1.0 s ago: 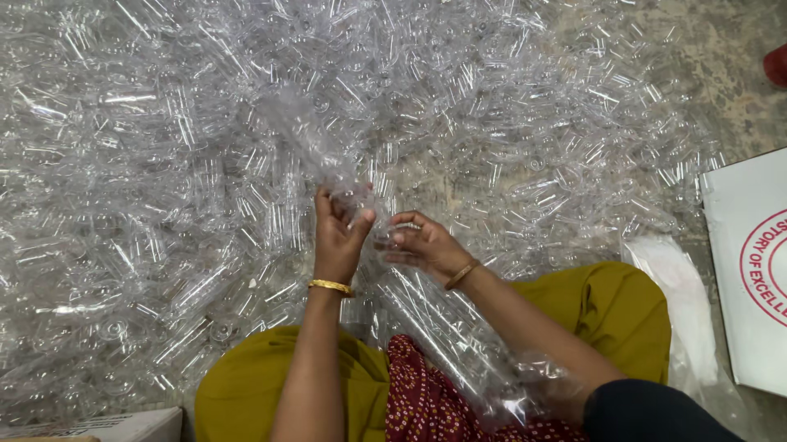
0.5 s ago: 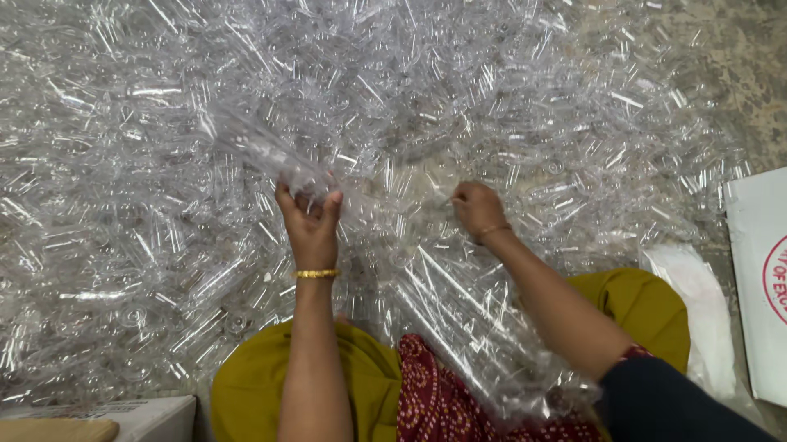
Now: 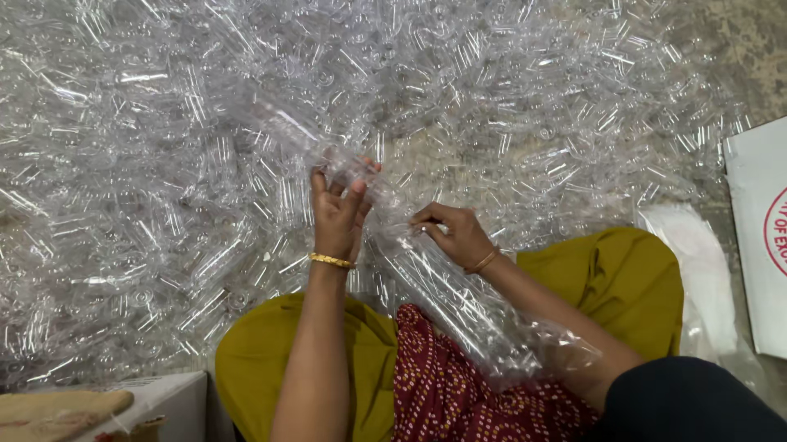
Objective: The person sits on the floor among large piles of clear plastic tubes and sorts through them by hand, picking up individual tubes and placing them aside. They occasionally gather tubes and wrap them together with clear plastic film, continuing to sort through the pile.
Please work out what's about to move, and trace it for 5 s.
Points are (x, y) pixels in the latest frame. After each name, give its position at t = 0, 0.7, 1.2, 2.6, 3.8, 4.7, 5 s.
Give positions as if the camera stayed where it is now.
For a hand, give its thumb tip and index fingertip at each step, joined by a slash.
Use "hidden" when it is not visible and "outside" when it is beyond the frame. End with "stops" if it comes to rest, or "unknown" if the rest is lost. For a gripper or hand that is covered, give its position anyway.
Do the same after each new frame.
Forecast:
long stack of clear plastic tubes: (315, 150) (322, 146) (394, 176) (384, 143) (419, 106) (360, 115) (375, 121)
left hand: (362, 181)/(331, 152) (376, 194)/(346, 160) (412, 194)/(380, 160) (383, 158)/(388, 140) (422, 219)/(399, 184) (430, 192)/(388, 180) (431, 202)/(409, 175)
right hand: (418, 226)/(414, 221) (432, 227)/(427, 222) (428, 236)/(435, 200) (440, 252)/(438, 211) (427, 154)/(429, 106) (443, 188)/(445, 180) (425, 237)/(423, 200)

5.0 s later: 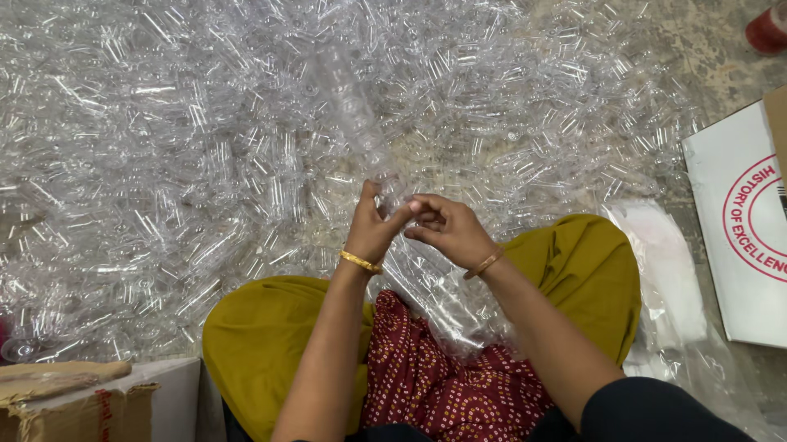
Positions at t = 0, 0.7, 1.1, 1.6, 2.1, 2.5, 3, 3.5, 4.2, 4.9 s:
long stack of clear plastic tubes: (360, 130) (373, 163) (383, 159) (390, 156) (512, 118) (593, 237) (535, 279) hidden hidden hidden
clear plastic bag of stacked tubes: (439, 295) (439, 295) (439, 295) (439, 295) (456, 280) (472, 278) (500, 288) (504, 291) (476, 298) (476, 298)
left hand: (412, 201)/(393, 179) (364, 171)/(358, 148) (363, 162)/(365, 141) (370, 158)/(370, 135) (493, 335)/(488, 317) (482, 258)/(523, 229) (626, 373)/(655, 309) (647, 367)/(697, 331) (383, 253)/(382, 244) (318, 207)/(318, 201)
right hand: (408, 235)/(406, 202) (414, 253)/(418, 220) (420, 251)/(426, 217) (426, 248)/(429, 214) (518, 221)/(526, 185) (622, 319)/(640, 280) (598, 379)/(614, 347) (573, 353)/(570, 306) (554, 141)/(581, 123) (383, 208)/(383, 164)

